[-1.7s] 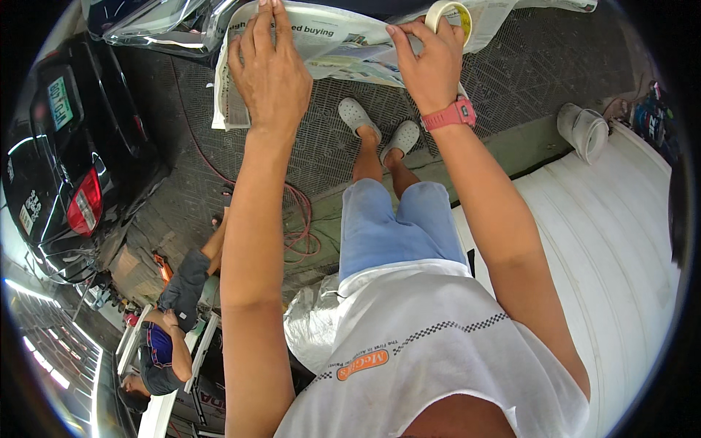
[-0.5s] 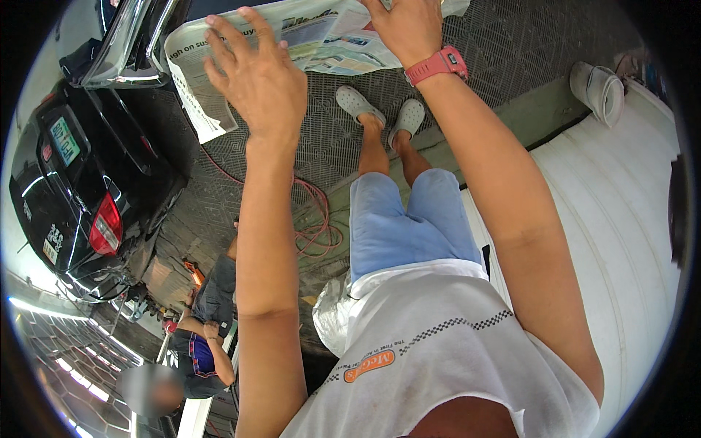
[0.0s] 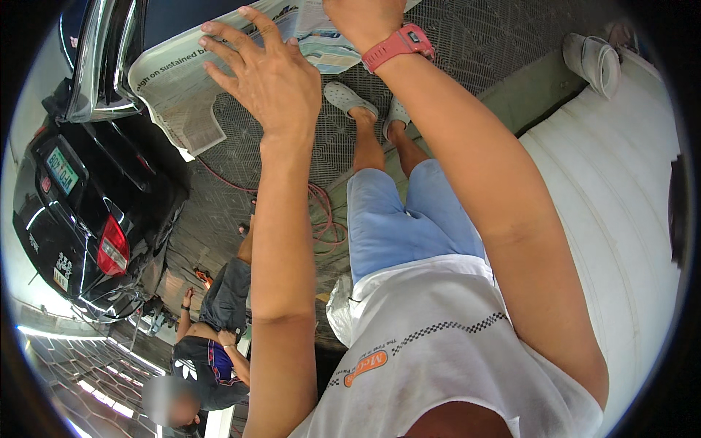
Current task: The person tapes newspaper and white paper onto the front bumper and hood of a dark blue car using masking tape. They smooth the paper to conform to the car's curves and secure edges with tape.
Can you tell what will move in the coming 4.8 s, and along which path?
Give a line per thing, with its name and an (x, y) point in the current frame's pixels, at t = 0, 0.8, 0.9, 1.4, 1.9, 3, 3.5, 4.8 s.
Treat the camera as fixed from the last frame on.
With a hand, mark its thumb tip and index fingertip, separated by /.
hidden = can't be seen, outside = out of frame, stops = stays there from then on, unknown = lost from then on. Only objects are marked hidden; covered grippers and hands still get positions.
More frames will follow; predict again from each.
printed newspaper sheet: (225, 64) (208, 70) (208, 71) (261, 47) (241, 61) (249, 59) (249, 59) (260, 53)
masking tape roll with yellow core: hidden hidden hidden hidden (470, 31) (369, 143) (360, 172) (417, 9)
left hand: (295, 38)/(254, 4) (318, 32)/outside (318, 32)/outside (234, 51)/(202, 28) (158, 73)/(136, 72) (373, 158)/(362, 127) (342, 153)/(333, 159) outside
right hand: outside outside outside outside (423, 38)/(436, 28) (368, 182)/(372, 97) (362, 186)/(353, 155) outside/(399, 5)

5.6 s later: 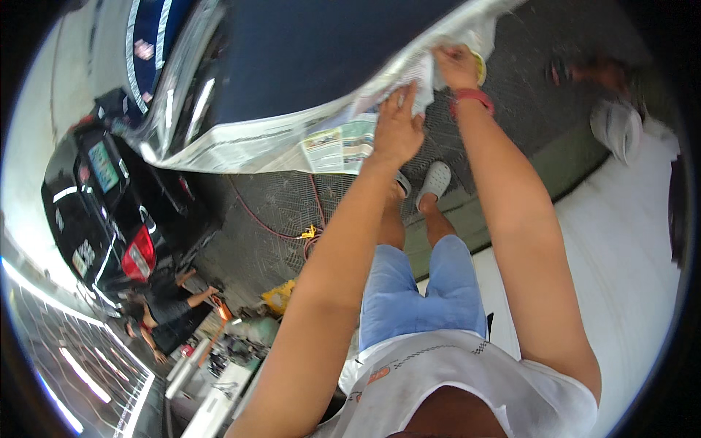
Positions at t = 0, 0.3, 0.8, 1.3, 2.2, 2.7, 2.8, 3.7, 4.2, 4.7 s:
printed newspaper sheet: (312, 140) (304, 143) (272, 161) (271, 139) (299, 128) (302, 128) (308, 125) (316, 127) stops
masking tape roll with yellow core: (475, 68) (462, 101) (372, 247) (300, 243) (368, 266) (367, 263) (368, 262) (411, 250) (472, 244) (478, 263)
left hand: (422, 117)/(410, 80) (384, 146)/(366, 128) (355, 241)/(354, 240) (255, 183)/(257, 184) (255, 138)/(245, 140) (251, 138)/(245, 134) (254, 138)/(246, 131) (394, 226)/(392, 226) (361, 192)/(361, 188) (354, 154)/(357, 147)
right hand: (427, 44)/(444, 52) (458, 97)/(467, 80) (369, 261)/(358, 217) (301, 257)/(306, 254) (361, 256)/(370, 261) (360, 259)/(370, 263) (360, 258)/(371, 263) (409, 244)/(412, 228) (453, 256)/(459, 241) (460, 270)/(465, 258)

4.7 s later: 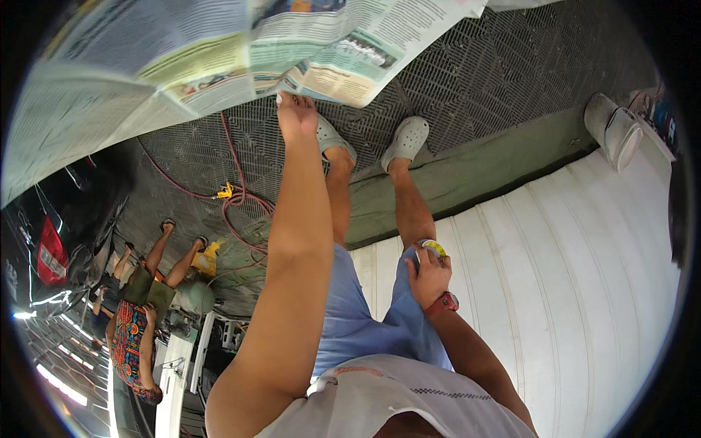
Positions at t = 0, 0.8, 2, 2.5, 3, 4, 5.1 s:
printed newspaper sheet: (219, 55) (175, 32) (102, 81) stops
masking tape roll with yellow core: (433, 252) (433, 257) (462, 267) (601, 326) hidden hidden hidden
left hand: (278, 89)/(284, 81) (247, 27)/(260, 20) (377, 312)/(376, 281) unknown
right hand: (408, 259)/(417, 244) (411, 264)/(417, 254) (438, 279)/(455, 239) (562, 339)/(619, 311) unknown

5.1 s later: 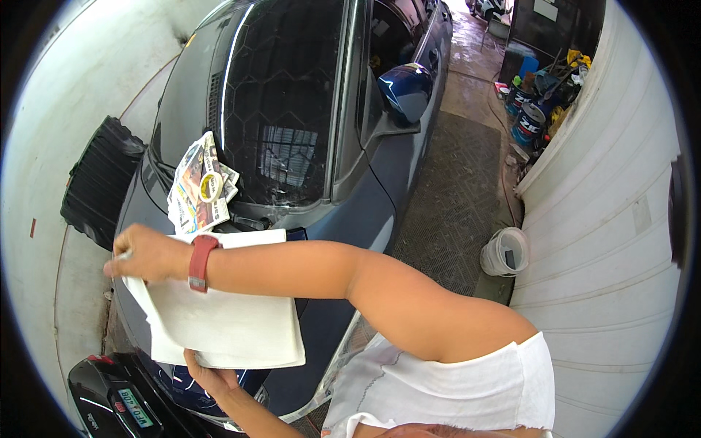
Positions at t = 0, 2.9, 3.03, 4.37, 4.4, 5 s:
large white paper sheet: hidden (232, 226) (248, 244) (252, 271) (254, 268) (322, 201)
stack of folded white paper: (225, 312) (169, 304) (181, 311) (231, 339) (229, 342) (199, 300)
left hand: (182, 344)/(189, 327) (205, 338)/(202, 335) (224, 344)/(222, 342) (263, 314)/(222, 316) (262, 303)/(219, 308) (198, 273)/(183, 258)
right hand: (106, 271)/(127, 272) (351, 87)/(329, 85) (344, 135)/(334, 135) (263, 218)/(260, 223) (264, 218)/(259, 222) (442, 168)/(426, 171)

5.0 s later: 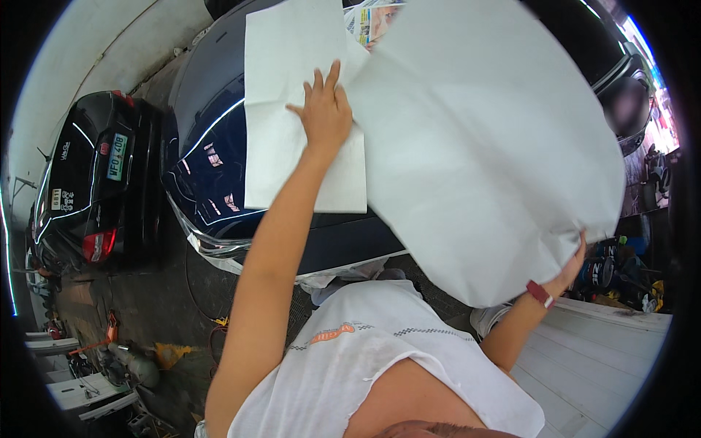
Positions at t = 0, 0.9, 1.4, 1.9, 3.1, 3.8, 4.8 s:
masking tape roll with yellow core: hidden hidden hidden hidden (255, 347) (335, 277) (261, 330)
large white paper sheet: (487, 148) (528, 214) (536, 256) (485, 325) (301, 305) (236, 330) (232, 325)
stack of folded white paper: (298, 109) (324, 79) stops
left hand: (340, 88)/(335, 63) (438, 238)/(447, 187) (313, 433)/outside (328, 333)/(331, 301) (258, 348)/(262, 341) (175, 319)/(173, 317) (214, 325)/(210, 321)
right hand: (579, 232)/(568, 220) (587, 329)/(584, 314) (589, 335)/(586, 320) (549, 399)/(547, 378) (249, 364)/(234, 355) (307, 300)/(313, 286) (258, 329)/(261, 323)

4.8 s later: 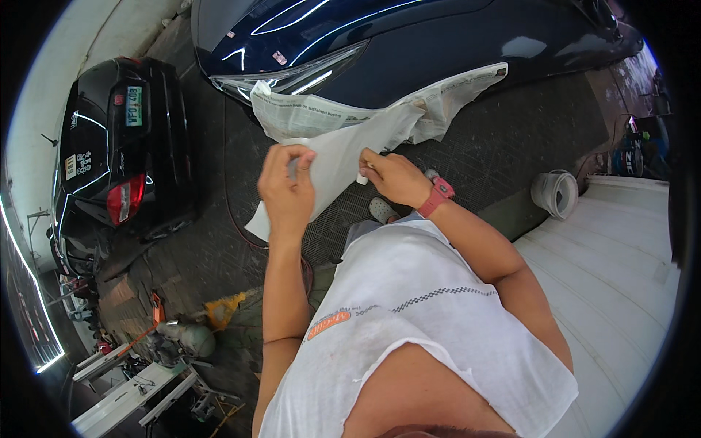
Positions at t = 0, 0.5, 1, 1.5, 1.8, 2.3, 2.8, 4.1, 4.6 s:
masking tape roll with yellow core: (367, 171) (327, 160) (310, 175) (398, 136) (361, 120) (316, 98) (295, 93) (259, 140) (287, 84)
large white paper sheet: (334, 162) (311, 188) (304, 196) (284, 179) (252, 178) (217, 191) (196, 213) (241, 196) (244, 193)
left hand: (316, 152)/(309, 152) (302, 167)/(299, 150) (288, 165)/(291, 164) (178, 176)/(189, 175) (139, 190)/(149, 189) (96, 232)/(108, 226) (88, 258)/(91, 247) (224, 167)/(223, 155) (207, 185)/(205, 180)
right hand: (364, 168)/(366, 161) (309, 163)/(324, 159) (312, 187)/(300, 162) (395, 141)/(387, 115) (353, 116)/(343, 92) (305, 99)/(293, 95) (283, 102)/(303, 105) (268, 153)/(238, 129) (282, 89)/(247, 71)

